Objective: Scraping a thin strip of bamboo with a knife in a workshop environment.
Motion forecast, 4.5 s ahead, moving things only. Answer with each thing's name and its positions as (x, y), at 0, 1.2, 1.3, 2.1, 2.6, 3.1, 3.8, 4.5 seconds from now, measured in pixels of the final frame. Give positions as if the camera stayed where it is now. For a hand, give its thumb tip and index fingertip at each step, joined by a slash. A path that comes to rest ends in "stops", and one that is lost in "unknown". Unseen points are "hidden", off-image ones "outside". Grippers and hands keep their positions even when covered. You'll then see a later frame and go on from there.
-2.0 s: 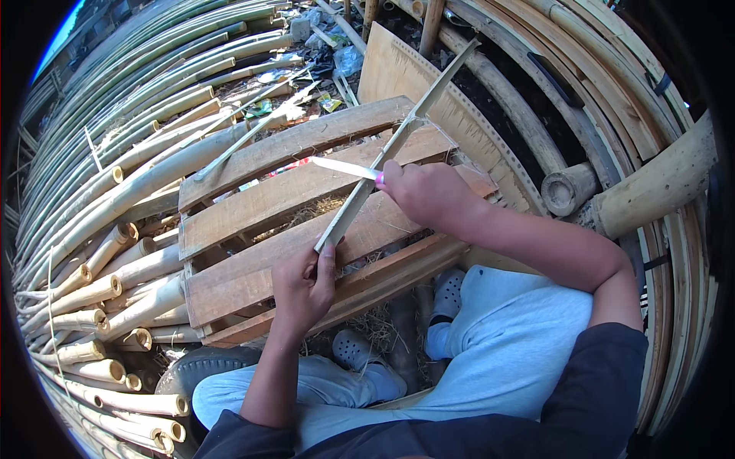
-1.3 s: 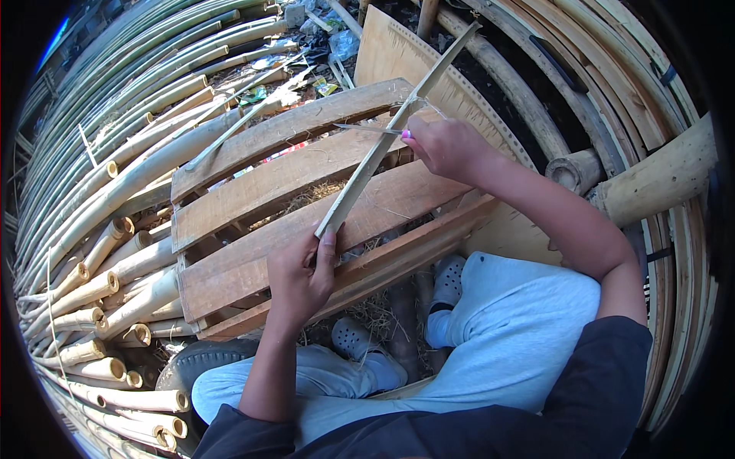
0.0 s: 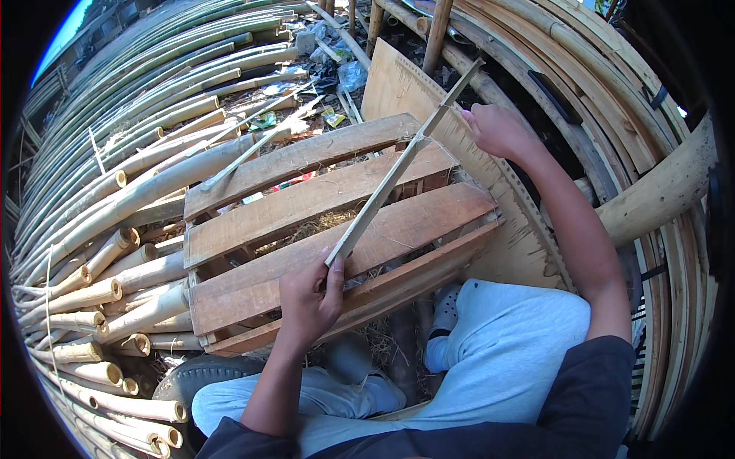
thin bamboo strip: (402, 164) (399, 156) (400, 154) (406, 153) (411, 160) (408, 152) (407, 147) (414, 160)
knife with pink handle: (462, 111) (417, 139) (415, 135) (411, 178) (391, 194) (403, 205) (443, 234) (408, 213)
left hand: (338, 262)/(341, 250) (335, 250)/(333, 227) (336, 249)/(334, 225) (341, 250)/(340, 231) (346, 268)/(352, 245) (337, 259)/(340, 236) (330, 255)/(332, 238) (340, 270)/(345, 246)
right hand: (465, 114)/(478, 122) (418, 146)/(421, 129) (419, 143)/(426, 131) (418, 176)/(433, 189) (402, 198)/(414, 208) (421, 213)/(430, 220) (463, 244)/(472, 250) (408, 198)/(420, 228)

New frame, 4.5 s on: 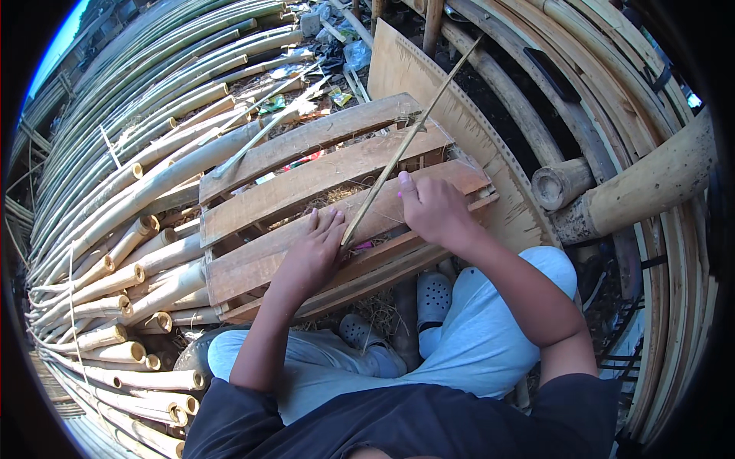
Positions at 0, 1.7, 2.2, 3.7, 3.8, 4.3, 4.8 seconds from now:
thin bamboo strip: (408, 140) (399, 152) (397, 151) (390, 144) (387, 149) (396, 147) (398, 150)
knife with pink handle: (401, 190) (376, 199) (390, 167) (390, 160) (390, 153) (391, 156) (377, 183)
right hand: (400, 176)/(414, 204) (393, 188)/(406, 208) (392, 175)/(406, 192) (396, 164)/(409, 184) (401, 158)/(413, 178) (396, 162)/(413, 183) (385, 172)/(408, 189)

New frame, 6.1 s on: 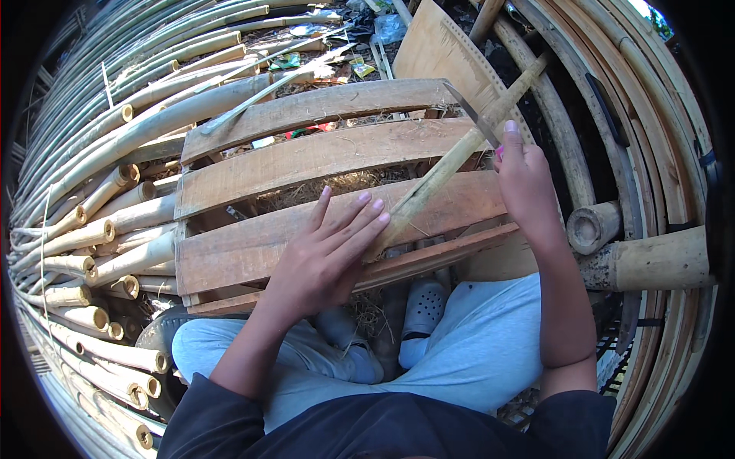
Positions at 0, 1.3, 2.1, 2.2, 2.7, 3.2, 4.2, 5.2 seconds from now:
thin bamboo strip: (459, 153) (440, 146) (448, 137) (449, 137) (455, 141) (447, 144) (441, 146) (437, 147)
knife with pink handle: (489, 135) (427, 157) (440, 145) (444, 144) (441, 158) (407, 196) (384, 215) (418, 161)
left hand: (344, 247)/(378, 208) (320, 273)/(328, 194) (360, 248)/(360, 198) (359, 245)/(362, 200) (359, 250)/(367, 217) (357, 251)/(370, 214) (356, 256)/(357, 225) (356, 252)/(358, 222)
right hand: (501, 123)/(496, 174) (397, 183)/(440, 194) (400, 176)/(436, 187) (404, 174)/(438, 187) (411, 187)/(444, 196) (425, 188)/(431, 215) (402, 213)/(413, 232) (434, 162)/(440, 189)

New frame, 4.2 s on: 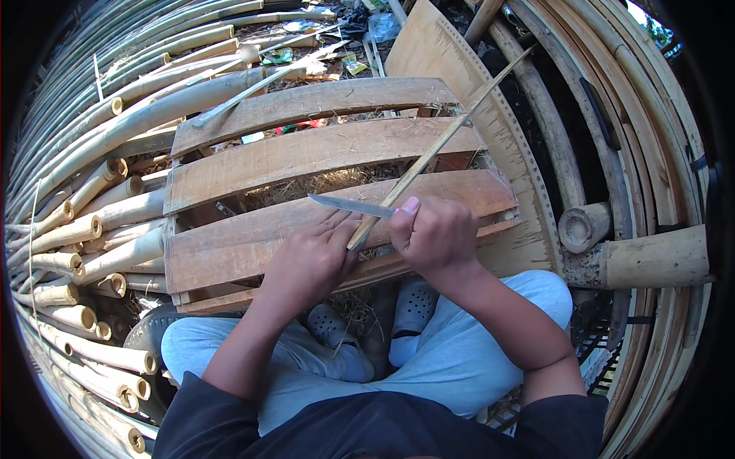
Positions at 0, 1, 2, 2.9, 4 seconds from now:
knife with pink handle: (380, 212) (415, 159) (399, 183) (392, 206) (408, 185)
right hand: (399, 210)/(408, 230) (431, 161)/(436, 187) (410, 190)/(422, 215) (429, 181)/(435, 207) (430, 171)/(437, 196)

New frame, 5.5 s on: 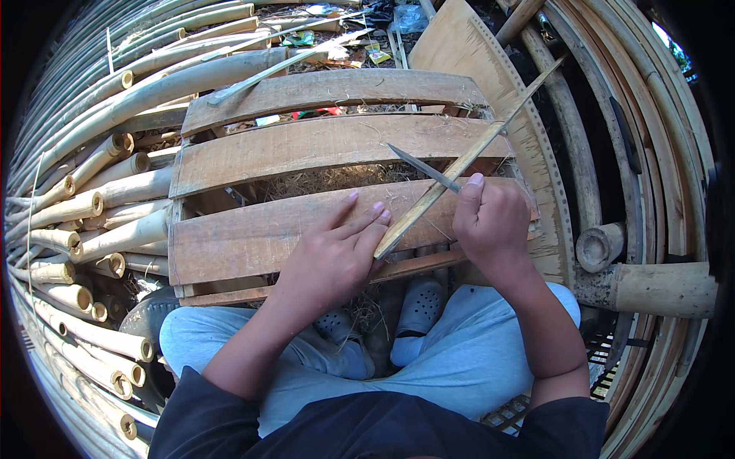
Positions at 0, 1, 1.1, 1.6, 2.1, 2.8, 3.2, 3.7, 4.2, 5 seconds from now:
thin bamboo strip: (471, 155) (468, 155) (465, 156) (463, 149) (459, 146) (460, 143) (463, 148) (463, 145) (462, 145) (465, 149)
knife with pink handle: (448, 184) (405, 228) (436, 184) (453, 155) (435, 163) (427, 167) (435, 163) (447, 155) (467, 134) (482, 132)
left hand: (370, 251)/(385, 220) (377, 258)/(381, 219) (375, 256)/(381, 218) (368, 243)/(383, 210) (368, 240)/(384, 209) stops
right hand: (468, 177)/(467, 203) (424, 231)/(442, 234) (433, 216)/(451, 219) (439, 192)/(456, 196) (421, 198)/(444, 201) (429, 187)/(448, 192) (434, 185)/(453, 191) (440, 177)/(455, 185) (463, 151)/(475, 166) (476, 146)/(487, 162)

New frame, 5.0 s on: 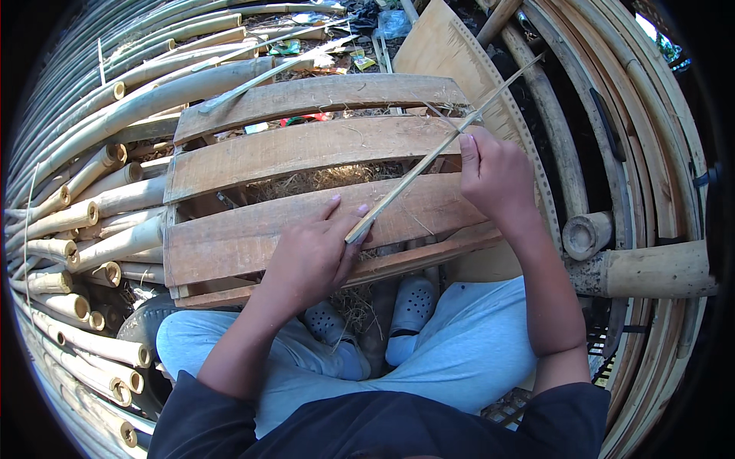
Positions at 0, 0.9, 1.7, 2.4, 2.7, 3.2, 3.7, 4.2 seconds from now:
knife with pink handle: (458, 130) (390, 194) (373, 191) (364, 190) (370, 196) (415, 154) (422, 151) (401, 195)
left hand: (351, 234)/(368, 215) (347, 238)/(366, 217) (351, 222)/(362, 224) (352, 220)/(360, 221) (352, 225)/(362, 224) (354, 228)/(364, 217) (356, 229)/(366, 207) (358, 235)/(365, 211)
right hand: (452, 144)/(465, 159) (400, 204)/(422, 212) (388, 201)/(408, 205) (384, 200)/(400, 201) (380, 210)/(395, 207) (424, 169)/(437, 177) (427, 165)/(439, 179) (425, 177)/(433, 199)

